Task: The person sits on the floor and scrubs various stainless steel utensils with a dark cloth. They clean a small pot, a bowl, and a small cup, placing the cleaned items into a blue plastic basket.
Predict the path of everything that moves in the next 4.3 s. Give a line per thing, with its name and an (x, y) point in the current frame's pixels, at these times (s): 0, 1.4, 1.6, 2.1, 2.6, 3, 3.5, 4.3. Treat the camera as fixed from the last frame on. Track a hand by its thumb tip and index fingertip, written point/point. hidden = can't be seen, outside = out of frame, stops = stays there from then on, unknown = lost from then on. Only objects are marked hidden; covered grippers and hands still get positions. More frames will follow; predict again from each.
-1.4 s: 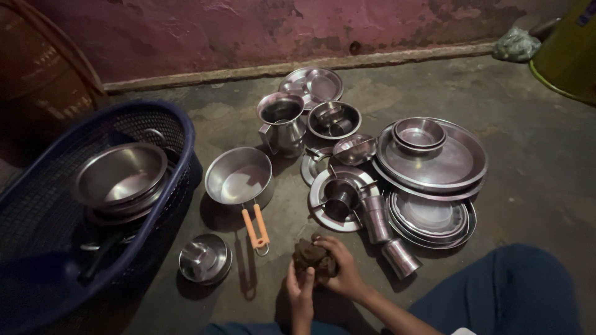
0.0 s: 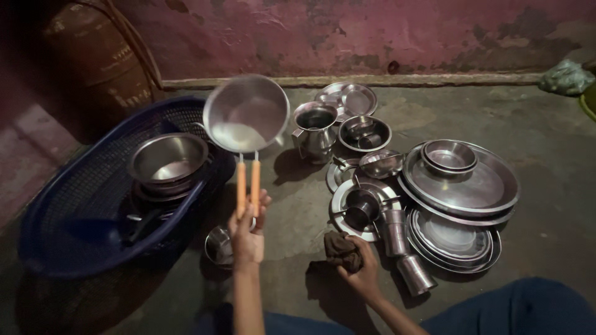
steel saucepan with orange handle: (247, 116) (161, 146) stops
dark brown cloth: (342, 251) (338, 253) (339, 252) (340, 246) (314, 257) (305, 249) (306, 250) (321, 249)
left hand: (251, 206)/(253, 196) (212, 196)/(218, 196) (219, 195)/(225, 197) (290, 247)/(289, 240) (319, 264)/(312, 255) (314, 256)/(298, 248) (315, 258)/(295, 256) (304, 262)/(299, 253)
right hand: (339, 265)/(349, 237) (337, 267)/(344, 240) (339, 268)/(345, 239) (335, 265)/(350, 235) (323, 284)/(326, 246) (339, 239)/(338, 218) (340, 239)/(340, 217) (331, 265)/(334, 240)

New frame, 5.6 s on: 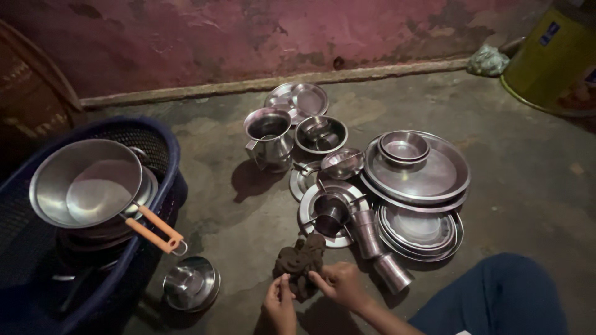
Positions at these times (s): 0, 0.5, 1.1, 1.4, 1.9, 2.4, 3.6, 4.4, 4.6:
dark brown cloth: (300, 262) (301, 264) (300, 264) (300, 259) (302, 267) (303, 265) (303, 271) (300, 274) (299, 269)
stack of fluted steel bowls: (342, 164) (342, 164) (342, 164) (342, 164) (342, 164) (340, 163) (256, 226) (254, 235) (259, 232)
right hand: (312, 275)/(329, 282) (313, 276)/(328, 284) (312, 277)/(327, 285) (315, 270)/(314, 252) (329, 199)/(328, 168) (348, 179)/(337, 156) (281, 245)/(268, 240) (284, 247)/(274, 240) (295, 226)/(283, 217)

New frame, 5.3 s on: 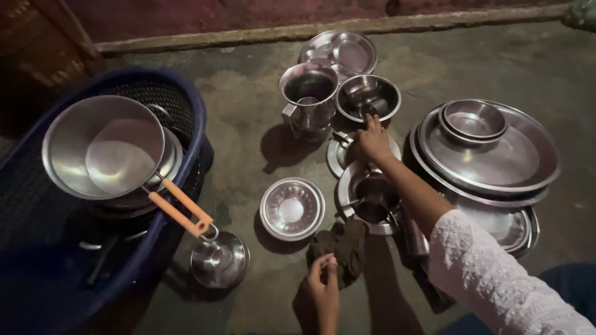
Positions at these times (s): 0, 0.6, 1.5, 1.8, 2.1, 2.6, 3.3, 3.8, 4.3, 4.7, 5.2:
dark brown cloth: (339, 249) (344, 246) hidden hidden hidden (402, 332) stops
large steel bowl: (368, 99) (372, 111) (345, 246) (334, 243) (355, 251) (371, 265) (320, 240) (278, 246) (282, 246) stops
stack of small steel bowls: (360, 93) (361, 107) (327, 235) (317, 235) (348, 241) (373, 253) (382, 259) (381, 258) (394, 250) stops
small steel cup: (376, 105) (381, 117) (367, 248) (359, 245) (386, 255) (394, 269) (405, 291) (422, 301) (425, 301) (419, 302) (423, 308)
left hand: (332, 259)/(333, 258) (335, 262)/(332, 260) (340, 281)/(331, 257) (332, 277)/(323, 258) (348, 282)/(342, 265) (360, 296)/(348, 263) (320, 272)/(317, 262) (295, 278)/(278, 269) stops
right hand: (358, 138)/(357, 131) (377, 133)/(377, 124) (373, 284)/(374, 281) (374, 287)/(373, 281) (368, 291)/(391, 238) (383, 278)/(385, 242) (382, 261)/(392, 250) (401, 268)/(391, 249) (406, 267)/(400, 245) (402, 268)/(402, 242) (404, 273)/(398, 240)

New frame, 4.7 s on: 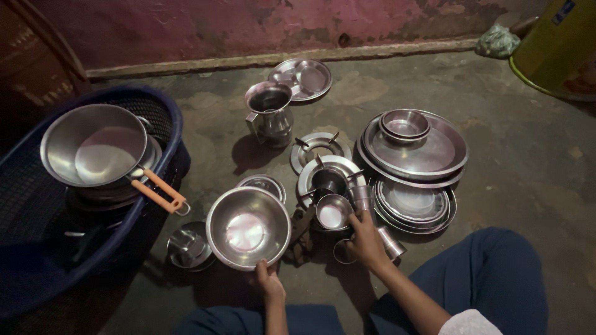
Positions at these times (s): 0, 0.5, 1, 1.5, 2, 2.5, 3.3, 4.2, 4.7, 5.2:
dark brown cloth: (301, 235) (301, 235) (301, 235) (301, 235) (301, 235) (311, 225) (324, 206) (389, 169) (307, 210) (312, 228)
large steel bowl: (249, 229) (249, 229) (245, 230) (246, 230) (246, 231) (250, 231) (247, 235) (275, 234) (288, 238) (308, 238)
stack of small steel bowls: (332, 214) (332, 215) (332, 216) (334, 222) (338, 241) (351, 239) stops
small steel cup: (346, 251) (350, 254) (348, 259) (361, 268) (375, 278) stops
left hand: (263, 261)/(247, 253) (264, 261)/(249, 252) (262, 261)/(254, 253) (262, 261)/(251, 252) (261, 260)/(255, 252) (260, 265)/(250, 259) (257, 266)/(253, 261) (275, 256)/(272, 254) (271, 251)/(268, 240) (296, 264)/(279, 237)
right hand: (349, 242)/(348, 220) (351, 247)/(345, 218) (347, 255)/(341, 213) (326, 270)/(331, 231) (327, 244)/(343, 238) (300, 254)/(302, 217) (329, 229)/(325, 210) (372, 201)/(394, 177) (288, 234)/(287, 194) (313, 253)/(314, 222)

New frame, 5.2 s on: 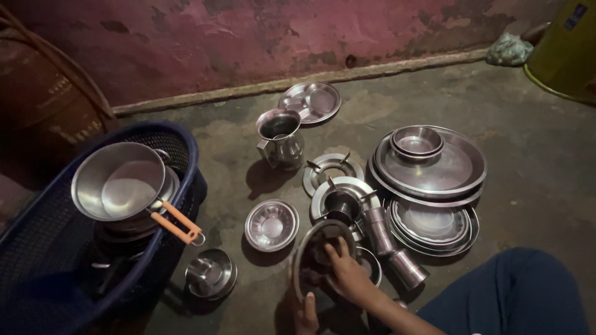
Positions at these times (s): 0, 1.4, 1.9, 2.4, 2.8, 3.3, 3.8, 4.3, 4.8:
dark brown cloth: (321, 258) (323, 255) (318, 296) (331, 253) (320, 266) (338, 243) (305, 280) (291, 288) (316, 285)
large steel bowl: (323, 263) (319, 267) (312, 265) (327, 269) (315, 271) (309, 263) (322, 267) (299, 267) (305, 271)
left hand: (311, 291)/(293, 264) (307, 297)/(282, 269) (299, 299)/(269, 274) (312, 303)/(289, 270) (307, 301)/(282, 275) (292, 292)/(269, 276) (302, 301)/(295, 278) (265, 291)/(270, 275) (296, 292)/(309, 285)
right hand: (329, 279)/(329, 245) (324, 282)/(328, 248) (324, 298)/(309, 281) (328, 267)/(329, 247) (321, 290)/(326, 255) (347, 247)/(346, 233) (318, 310)/(310, 275) (311, 315)/(299, 286) (304, 312)/(303, 273)

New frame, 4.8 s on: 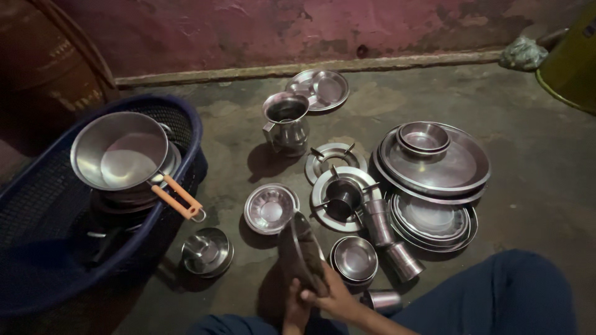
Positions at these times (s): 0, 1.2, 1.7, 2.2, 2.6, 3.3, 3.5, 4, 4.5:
dark brown cloth: (315, 270) (294, 258) (273, 273) (295, 273) (278, 265) (292, 272) (295, 261) (284, 265) (285, 272)
large steel bowl: (304, 256) (299, 247) (291, 251) (297, 248) (286, 244) (299, 247) (293, 243) (295, 239) (305, 247)
left hand: (292, 276)/(305, 270) (306, 280)/(296, 260) (276, 279)/(290, 266) (277, 273)/(292, 265) (276, 271)/(288, 261) (275, 268)/(291, 258) (282, 269)/(293, 259) (278, 267)/(287, 254) (277, 276)/(289, 262)
right hand: (301, 295)/(302, 258) (280, 273)/(282, 240) (277, 314)/(270, 281) (295, 297)/(291, 271) (265, 283)/(268, 255) (303, 308)/(290, 277) (289, 271)/(291, 246) (272, 276)/(276, 250) (290, 308)/(278, 276)

